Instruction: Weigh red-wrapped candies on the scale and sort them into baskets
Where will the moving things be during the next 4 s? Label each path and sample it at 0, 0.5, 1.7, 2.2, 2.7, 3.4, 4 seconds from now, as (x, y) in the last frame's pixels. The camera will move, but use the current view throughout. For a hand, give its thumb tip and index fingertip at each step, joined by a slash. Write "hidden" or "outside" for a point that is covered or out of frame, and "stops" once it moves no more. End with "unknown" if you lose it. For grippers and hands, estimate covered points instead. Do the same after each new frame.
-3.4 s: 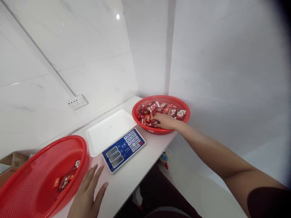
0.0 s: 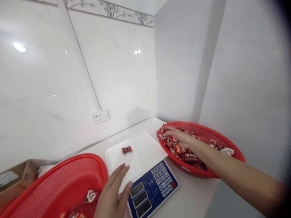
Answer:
red candy with round emblem: (161, 132) (151, 143) (146, 156) stops
flat red candy packet: hidden hidden hidden hidden (191, 124) (181, 125) (138, 151)
left hand: (127, 181)/(128, 167) (119, 182)/(120, 165) (121, 179)/(122, 166) (122, 180)/(124, 167) (122, 181)/(124, 168) (122, 183)/(124, 169) (120, 184)/(122, 169)
right hand: (163, 135)/(160, 132) (143, 138)/(145, 137) unknown

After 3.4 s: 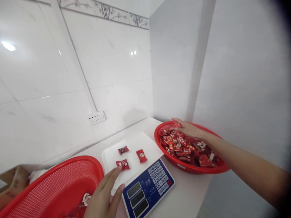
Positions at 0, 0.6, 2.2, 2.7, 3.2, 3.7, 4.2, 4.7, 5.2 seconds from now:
flat red candy packet: (176, 125) (135, 151) stops
red candy with white pattern: hidden hidden hidden hidden (162, 137) (139, 167) stops
left hand: (119, 183)/(121, 169) (117, 185)/(119, 170) (116, 183)/(118, 170) (116, 184)/(118, 170) (115, 187)/(116, 171) (116, 187)/(117, 170) (114, 186)/(115, 170) (116, 186)/(116, 172) (116, 186)/(117, 172)
right hand: (174, 128)/(171, 119) (138, 146)/(136, 135) (196, 145)/(189, 141) (181, 144)/(180, 140) (162, 139)/(161, 139) (141, 164)/(135, 162) (164, 156)/(159, 152) (175, 161)/(172, 156) (175, 161)/(173, 157)

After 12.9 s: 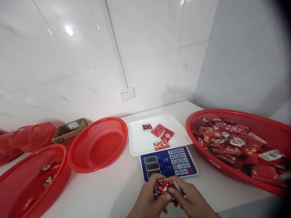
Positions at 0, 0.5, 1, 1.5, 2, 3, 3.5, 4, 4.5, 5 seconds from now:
small dark red candy: (147, 127) (147, 127) (147, 127) (147, 127) (147, 127) (147, 127) (147, 127) (147, 127) (145, 126) (133, 138)
red candy with white lettering and edge: (165, 187) (119, 152) (108, 136) stops
red candy with round emblem: (167, 135) (167, 135) (167, 135) (167, 135) (167, 135) (167, 135) (164, 136) (132, 143) (118, 149) (103, 157)
flat red candy packet: (158, 130) (158, 130) (158, 130) (157, 131) (155, 132) (133, 141) (113, 152) (93, 162) stops
red candy with white pattern: (161, 145) (161, 145) (158, 145) (141, 131) (130, 136) (112, 146) stops
left hand: (171, 197)/(166, 180) (118, 153)/(116, 148) (120, 142)/(118, 133) (115, 138)/(113, 128) (110, 139)/(108, 128) (127, 139)/(129, 144) (99, 132)/(97, 130) (131, 142)/(134, 141) (109, 135)/(108, 130) (127, 140)/(128, 136)
right hand: (167, 185)/(162, 188) (167, 171)/(163, 164) (162, 145)/(155, 141) (140, 135)/(138, 133) (159, 132)/(151, 129) (130, 148)/(135, 146) (168, 137)/(162, 136) (137, 148)/(139, 147) (146, 129)/(142, 123) (133, 144)/(126, 131)

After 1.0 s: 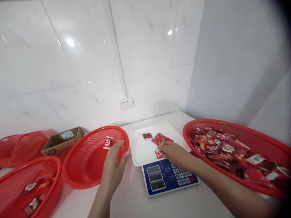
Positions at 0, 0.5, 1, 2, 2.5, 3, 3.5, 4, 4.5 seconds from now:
small dark red candy: (147, 136) (147, 136) (147, 136) (147, 136) (147, 136) (147, 136) (146, 135) (138, 146) (140, 147)
red candy with round emblem: (169, 140) (169, 140) (169, 140) (169, 140) (165, 144) (136, 151) (123, 158) (108, 166) (108, 166)
flat red candy packet: (159, 139) (157, 140) (156, 140) (139, 149) (119, 160) (97, 173) stops
red candy with white pattern: (160, 153) (143, 139) (133, 145) (113, 155) stops
left hand: (126, 150)/(123, 141) (122, 145)/(119, 136) (117, 146)/(113, 136) (134, 147)/(134, 151) (105, 140)/(101, 138) (137, 150)/(139, 149) (113, 143)/(112, 138) (133, 147)/(133, 144) (138, 151)/(139, 154)
right hand: (164, 153)/(157, 149) (143, 143)/(141, 141) (160, 140)/(152, 137) (137, 156)/(140, 154) (169, 145)/(163, 145) (141, 156)/(143, 155) (147, 137)/(143, 131) (138, 151)/(131, 139) (140, 144)/(142, 149)

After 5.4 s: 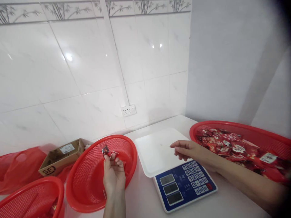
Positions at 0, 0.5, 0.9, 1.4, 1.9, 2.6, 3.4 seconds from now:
bunch of red candies: hidden hidden hidden hidden hidden (239, 143) (172, 139)
left hand: (107, 156)/(110, 154) (100, 156)/(105, 153) (119, 151)/(122, 149) (123, 154)/(126, 151) (126, 153)/(128, 151) (128, 153)/(130, 151) (132, 152)/(134, 152)
right hand: (173, 148)/(170, 148) (210, 131)/(204, 131) (229, 152)/(213, 138) (225, 141)/(217, 133) (231, 139)/(226, 126) (231, 144)/(223, 136) (168, 134)/(169, 136)

